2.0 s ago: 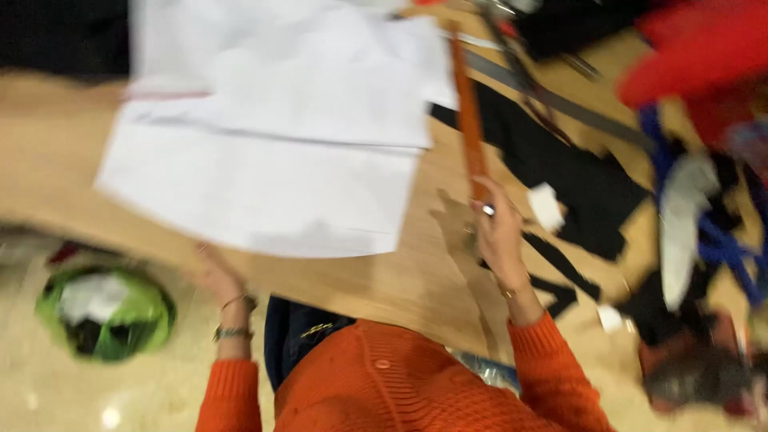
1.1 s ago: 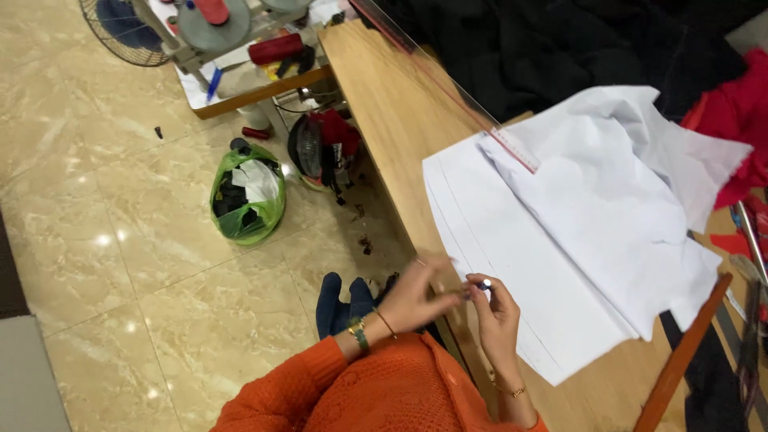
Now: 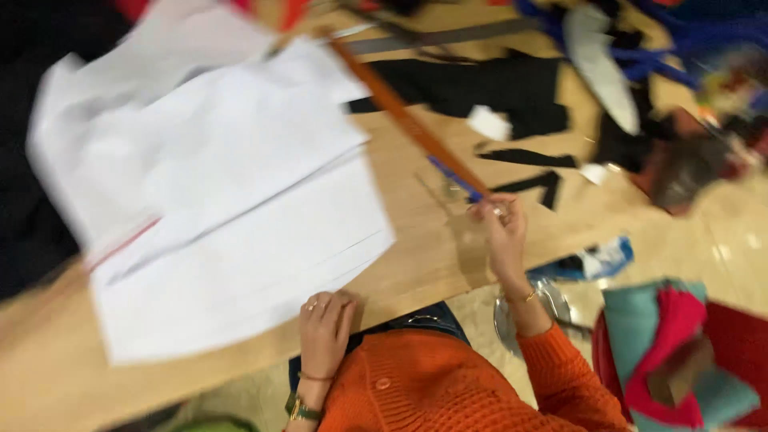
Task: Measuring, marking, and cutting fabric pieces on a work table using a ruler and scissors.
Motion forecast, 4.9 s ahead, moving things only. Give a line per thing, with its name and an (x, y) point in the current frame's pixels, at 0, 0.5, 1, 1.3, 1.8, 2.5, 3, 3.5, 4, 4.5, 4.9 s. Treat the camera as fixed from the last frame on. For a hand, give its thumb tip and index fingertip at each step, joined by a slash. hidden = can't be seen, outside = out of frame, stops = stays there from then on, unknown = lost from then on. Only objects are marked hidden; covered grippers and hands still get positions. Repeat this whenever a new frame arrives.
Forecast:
blue pen: (457, 180) (681, 158) hidden hidden hidden hidden hidden hidden hidden hidden hidden
large tailor's scissors: (402, 34) (402, 34) (402, 34) (395, 37) (437, 13) (462, 202) (444, 214) (440, 231) (426, 246) stops
left hand: (350, 304)/(351, 303) (452, 262)/(453, 254) (430, 269)/(411, 252) (430, 265)/(404, 250) (407, 272)/(391, 267) (375, 291)/(373, 274) (380, 269)/(381, 259) (375, 263)/(377, 259) stops
right hand: (484, 203)/(489, 202) (679, 176)/(685, 185) (557, 102)/(562, 95) (436, 66)/(429, 40) (484, 32)/(493, 17) (491, 176)/(471, 205) (453, 197)/(440, 208) (451, 211)/(429, 226) (444, 231)/(419, 236) (437, 228)/(417, 237) (431, 232)/(419, 240)

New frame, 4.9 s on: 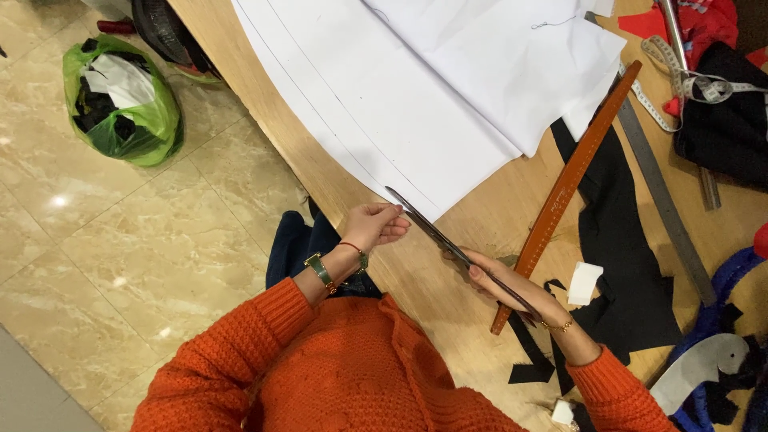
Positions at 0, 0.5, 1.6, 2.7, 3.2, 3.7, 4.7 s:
large tailor's scissors: (460, 254) (457, 256) (431, 235) (412, 217) (412, 213) (408, 211) (384, 199)
left hand: (402, 208)/(402, 211) (401, 208)/(402, 210) (401, 211)/(402, 211) (344, 165)/(346, 156) (349, 173)/(352, 163) stops
right hand: (466, 257)/(444, 247) (459, 253)/(443, 256) (432, 235)/(436, 257) (419, 216)/(414, 243) (425, 210)/(413, 240) (417, 213)/(410, 240) (395, 200)/(395, 234)

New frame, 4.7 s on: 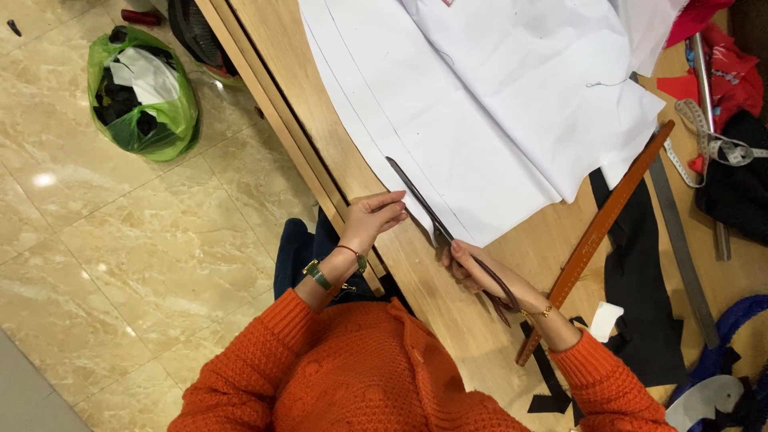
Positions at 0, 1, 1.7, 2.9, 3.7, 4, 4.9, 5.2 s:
large tailor's scissors: (449, 238) (435, 223) (425, 212) (421, 198) (413, 187) (410, 179) (394, 159) (388, 153)
left hand: (402, 207)/(402, 192) (403, 207)/(403, 194) (372, 167)/(361, 148) (364, 146)/(366, 140) (365, 147)/(369, 141) (365, 147)/(369, 142) (365, 153)/(369, 148) (364, 154)/(368, 148)
right hand: (454, 236)/(445, 265) (436, 223)/(434, 254) (428, 209)/(425, 241) (423, 197)/(424, 229) (414, 183)/(413, 219) (411, 176)/(408, 211) (395, 158)/(395, 192) (387, 152)/(390, 187)

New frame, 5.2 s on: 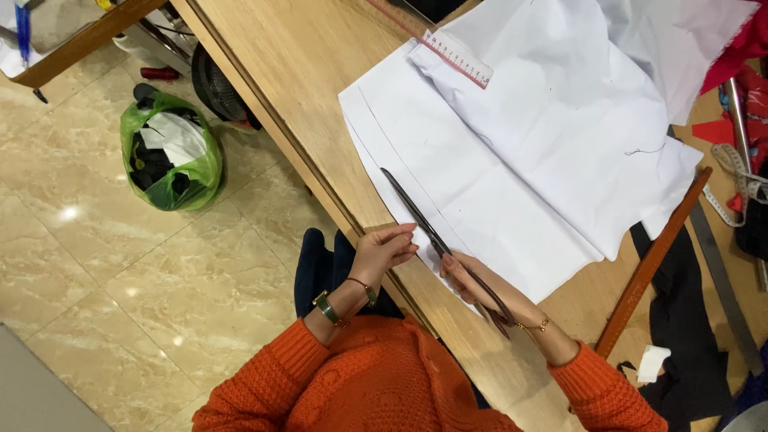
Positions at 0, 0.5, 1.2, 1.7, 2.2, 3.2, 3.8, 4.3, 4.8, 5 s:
large tailor's scissors: (440, 247) (434, 241) (434, 241) (436, 240) (434, 237) (436, 244) (425, 225) (423, 225) (421, 226) (416, 218)
left hand: (411, 238)/(412, 228) (411, 239)/(413, 229) (360, 159)/(340, 137) (355, 127)/(340, 125) (367, 183)/(353, 168) (366, 154)/(354, 146) (365, 155)/(353, 146) stops
right hand: (442, 251)/(444, 277) (430, 242)/(437, 269) (433, 242)/(440, 270) (436, 241)/(443, 267) (441, 235)/(433, 262) (445, 242)/(432, 267) (431, 223)/(428, 253) (426, 223)/(425, 252) (424, 226)/(422, 254) (417, 218)/(417, 248)

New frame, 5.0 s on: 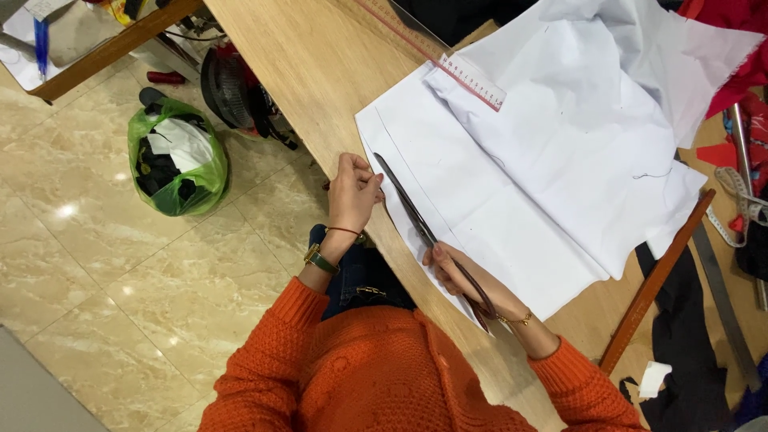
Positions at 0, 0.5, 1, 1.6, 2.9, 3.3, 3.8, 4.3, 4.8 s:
large tailor's scissors: (431, 238) (427, 236) (421, 227) (416, 218) (406, 212) (463, 255) (542, 343) (494, 327) (452, 319)
narrow white fabric strip: hidden hidden hidden hidden (398, 230) (396, 235) (301, 262) (262, 199) hidden
left hand: (379, 176)/(366, 169) (378, 176)/(365, 169) (378, 175)/(365, 169) (379, 176)/(364, 169) (379, 176)/(364, 168) (343, 222)/(342, 214) (277, 278)/(277, 270) (265, 189)/(262, 182) (244, 124)/(235, 112)
right hand: (433, 238)/(431, 267) (429, 239)/(425, 265) (423, 229)/(418, 255) (414, 219)/(412, 247) (404, 211)/(402, 239) (468, 270)/(453, 285) (545, 358)/(515, 355) (495, 343)/(475, 340) (451, 332)/(430, 326)

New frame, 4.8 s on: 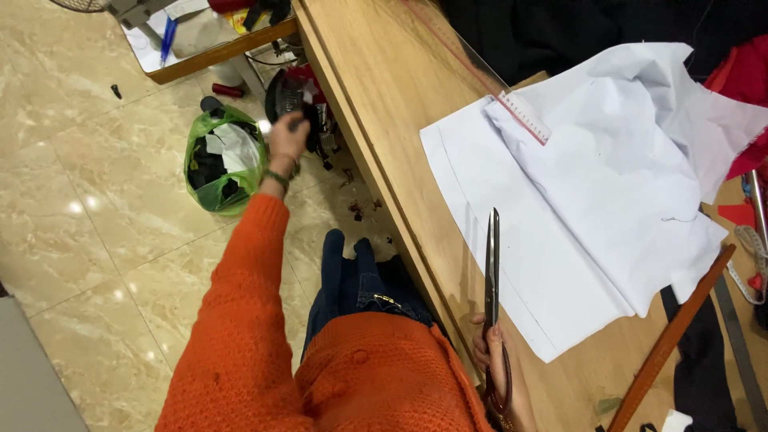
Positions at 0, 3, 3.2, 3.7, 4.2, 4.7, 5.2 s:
large tailor's scissors: (492, 312) (647, 414) (621, 407) (608, 394) (603, 393) (603, 389) (596, 384)
left hand: (309, 122)/(303, 112) (531, 376)/(544, 346) stops
right hand: (492, 322)/(468, 320) outside/(618, 415) (643, 428)/(605, 395) (623, 419)/(600, 382) (612, 410)/(594, 381) (611, 406)/(588, 381) (601, 397)/(581, 384)

